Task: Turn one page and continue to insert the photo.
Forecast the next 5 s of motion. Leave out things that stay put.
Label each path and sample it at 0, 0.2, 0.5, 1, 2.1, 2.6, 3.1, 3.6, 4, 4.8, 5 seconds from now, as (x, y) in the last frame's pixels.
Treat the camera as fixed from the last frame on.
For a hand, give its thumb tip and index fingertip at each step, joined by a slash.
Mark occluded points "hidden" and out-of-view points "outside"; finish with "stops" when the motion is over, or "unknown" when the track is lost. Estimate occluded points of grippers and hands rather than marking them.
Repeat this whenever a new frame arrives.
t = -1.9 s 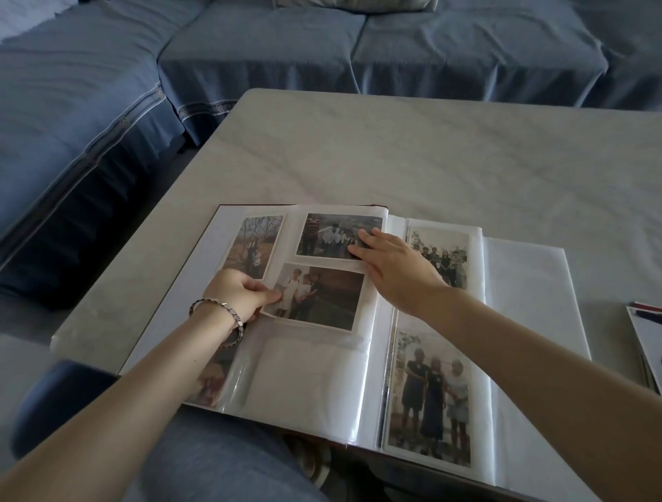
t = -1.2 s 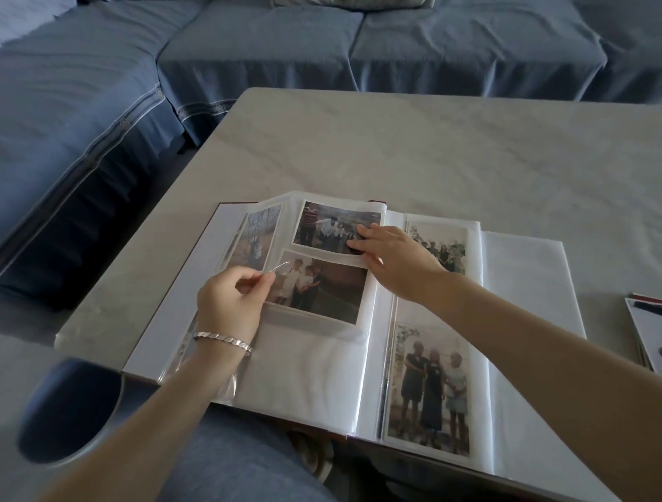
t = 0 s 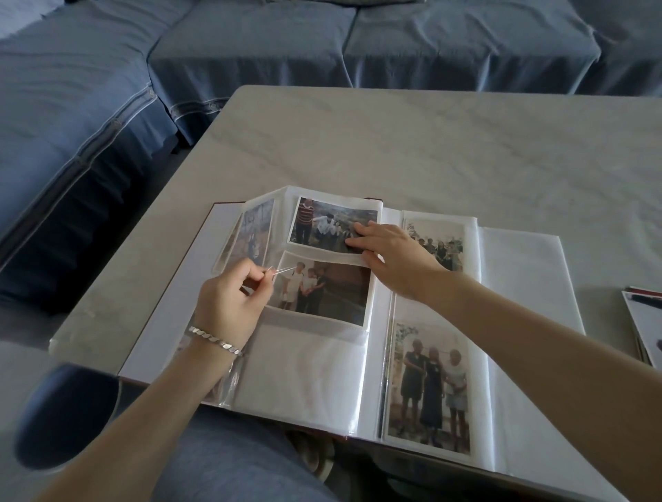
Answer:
photo of couple in red dress and dark suit: (648, 329) (648, 329) (648, 329) (648, 329) outside (646, 340) (428, 329) (272, 312) (186, 318) (209, 358) (236, 359)
left hand: (270, 275)/(262, 284) (269, 280)/(259, 288) (266, 270)/(258, 280) (345, 304)/(344, 262) (464, 326)/(468, 304) (492, 304)/(480, 320) (383, 288)/(369, 275) (264, 300)/(251, 278) (186, 304)/(135, 269) (204, 349)/(203, 340) (224, 325)/(214, 348)
right hand: (364, 244)/(343, 233) (364, 245)/(343, 234) (364, 246)/(345, 232) (378, 266)/(362, 247) outside (534, 359)/(511, 329) (430, 293)/(426, 309) (350, 284)/(340, 264) (337, 304)/(335, 263) stops

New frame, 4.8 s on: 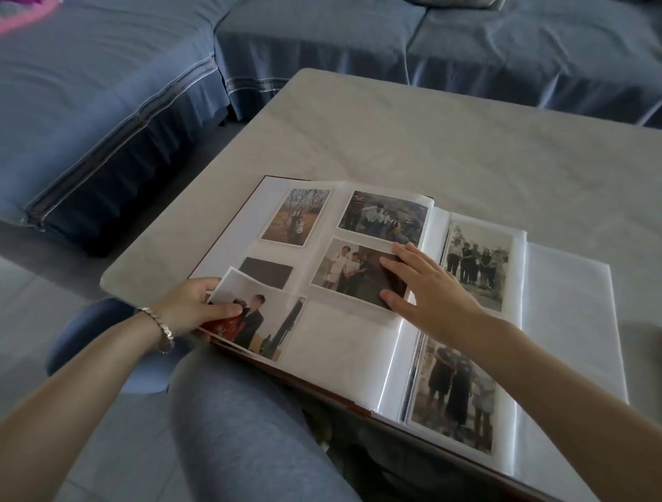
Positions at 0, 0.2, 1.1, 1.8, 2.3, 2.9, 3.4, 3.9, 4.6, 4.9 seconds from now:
photo of couple in red dress and dark suit: (253, 314) (280, 319) (291, 332) (320, 342) (327, 342) (330, 344) (331, 344) (333, 343) (336, 346) (340, 336)
left hand: (241, 308)/(241, 299) (264, 290)/(252, 308) (252, 316)/(252, 310) (300, 314)/(282, 303) (297, 319)/(286, 301) (300, 314)/(284, 316) (297, 313)/(289, 314) (297, 310)/(284, 313) (292, 311)/(289, 295) (317, 291)/(318, 283)
right hand: (377, 288)/(378, 251) (377, 288)/(378, 251) (378, 289)/(379, 251) (378, 287)/(378, 250) (386, 283)/(383, 249) (390, 281)/(386, 249) (387, 281)/(385, 248) (389, 280)/(385, 248) (390, 280)/(386, 249) (394, 285)/(387, 250)

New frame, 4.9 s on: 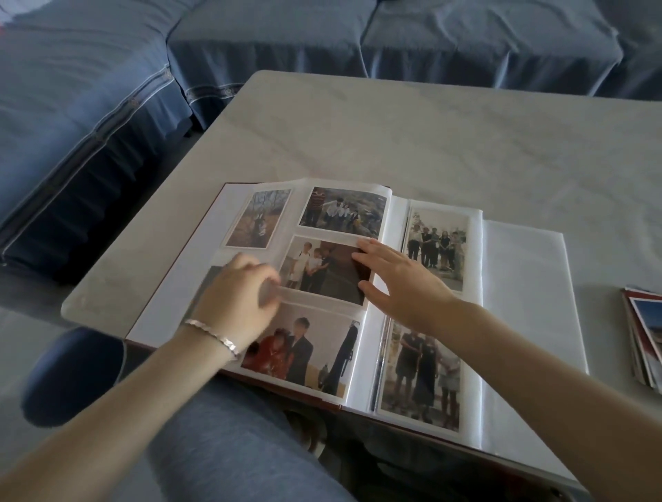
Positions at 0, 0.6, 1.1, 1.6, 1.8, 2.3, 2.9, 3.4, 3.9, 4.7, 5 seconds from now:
photo of building under blue sky: hidden outside outside outside outside (560, 290) (536, 275) (502, 224) (502, 225) (486, 264) (508, 267)
left hand: (280, 293)/(280, 285) (409, 263)/(415, 237) (505, 318)/(500, 273) (458, 313)/(498, 310) (456, 317)/(476, 328) (555, 280)/(517, 303) (515, 264)/(503, 260) (479, 215)/(464, 181) (476, 215)/(477, 175) (450, 244)/(451, 207) (484, 251)/(480, 216)
right hand: (356, 277)/(348, 244) (526, 303)/(526, 271) (635, 344)/(659, 330) (640, 348)/(644, 350) outside (536, 328)/(510, 271) (564, 295)/(562, 289) (535, 332)/(559, 298) (533, 335)/(560, 299) stops

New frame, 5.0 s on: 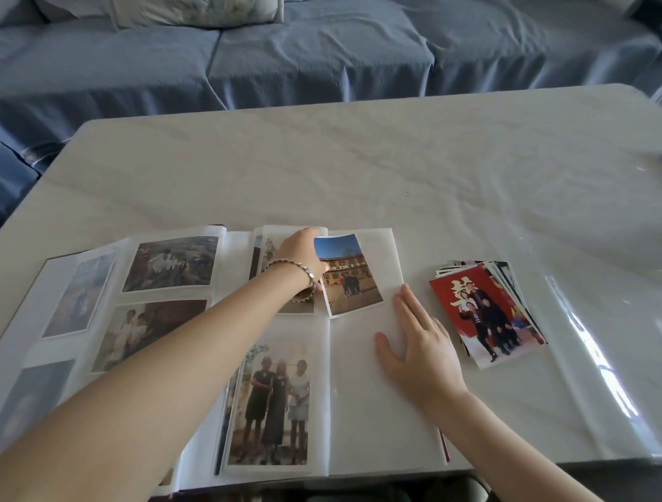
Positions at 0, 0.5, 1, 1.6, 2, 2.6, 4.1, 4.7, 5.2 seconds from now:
photo of building under blue sky: (348, 274) (355, 274) (370, 274) stops
red family portrait photo: (485, 315) (485, 315) (485, 315) (485, 315) (485, 315) (481, 301) (308, 357) (318, 416) (335, 424)
left hand: (325, 264)/(318, 230) (325, 274)/(325, 229) (342, 280)/(344, 275) (345, 279)/(346, 282) (357, 311)/(352, 264) (328, 340)/(322, 288) (300, 312)/(298, 302) (320, 377)/(314, 344) (333, 388)/(324, 346)
right hand: (377, 336)/(393, 295) (377, 335)/(392, 293) (384, 331)/(408, 288) (389, 337)/(409, 299) (447, 327)/(446, 301) (490, 319)/(482, 318) (406, 350)/(411, 315) stops

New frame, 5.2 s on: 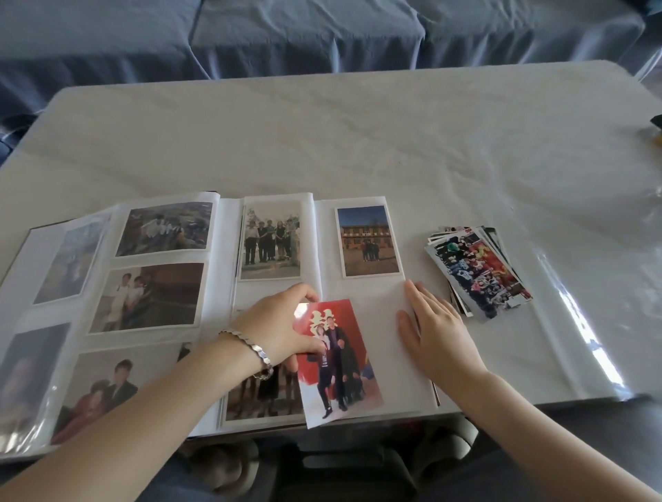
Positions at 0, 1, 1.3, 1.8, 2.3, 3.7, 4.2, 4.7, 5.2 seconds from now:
red family portrait photo: (337, 361) (365, 357) (366, 356) (382, 349) (383, 348) (388, 354) (386, 355) (386, 355) hidden
fold-out plastic album page: (273, 297) (273, 297) (273, 297) (273, 297) (273, 297) (273, 297) (285, 300) (350, 287) (375, 300)
left hand: (330, 343)/(322, 305) (333, 319)/(331, 298) (330, 336)/(335, 299) (343, 330)/(341, 298) (342, 327)/(344, 303) (355, 342)/(358, 347) (259, 283)/(246, 260) (354, 253)/(345, 226) (372, 303)/(382, 277)
right hand: (399, 308)/(405, 276) (411, 305)/(402, 276) (410, 305)/(401, 277) (409, 305)/(401, 277) (410, 305)/(402, 277) (407, 304)/(402, 277) (328, 341)/(371, 264) (419, 296)/(416, 270) (458, 289)/(469, 271)

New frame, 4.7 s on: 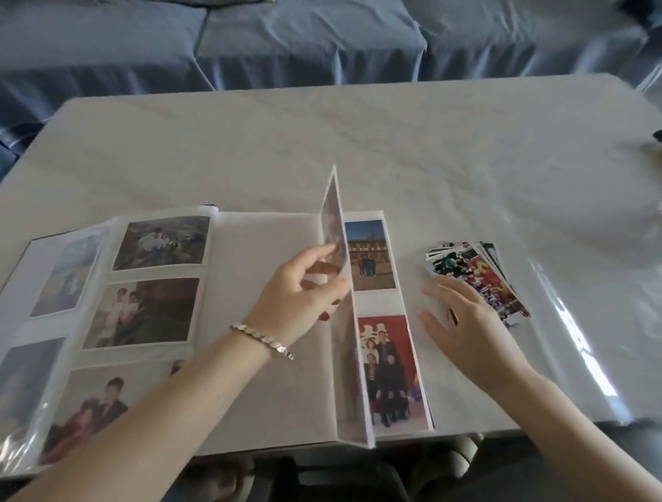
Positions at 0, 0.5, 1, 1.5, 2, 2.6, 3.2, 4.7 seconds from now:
colorful large group photo: (479, 282) (469, 288) (437, 282) (339, 284) (374, 216) (332, 237) (294, 242) (262, 240)
fold-out plastic album page: (346, 305) (373, 316) (374, 311) stops
left hand: (351, 272)/(342, 244) (370, 320)/(380, 293) (367, 275)/(367, 288) (295, 270)/(295, 252) (243, 280)/(228, 243) (250, 282)/(224, 242) stops
right hand: (418, 314)/(414, 287) (457, 307)/(468, 288) (464, 321)/(446, 287) (371, 299)/(368, 300) (407, 225)/(400, 223) (364, 241)/(366, 248) (330, 239)/(333, 228) (304, 235)/(296, 212)

